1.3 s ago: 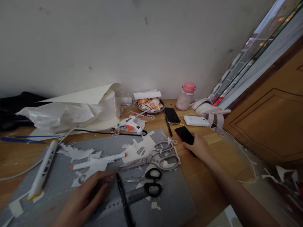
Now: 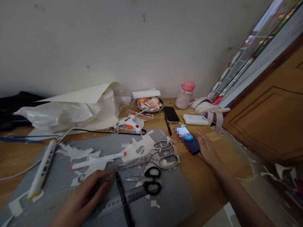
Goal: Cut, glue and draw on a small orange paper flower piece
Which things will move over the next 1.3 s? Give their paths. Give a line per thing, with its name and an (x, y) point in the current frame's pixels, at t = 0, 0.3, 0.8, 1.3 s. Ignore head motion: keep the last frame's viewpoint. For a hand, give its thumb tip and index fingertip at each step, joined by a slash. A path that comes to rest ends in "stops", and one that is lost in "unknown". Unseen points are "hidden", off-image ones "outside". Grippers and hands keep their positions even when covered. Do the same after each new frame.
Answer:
left hand: (108, 182)/(111, 176) (108, 183)/(111, 175) (107, 182)/(112, 176) (108, 183)/(111, 183)
right hand: (199, 137)/(192, 134) (203, 138)/(194, 138) (202, 138)/(194, 141) (194, 142)/(191, 146)

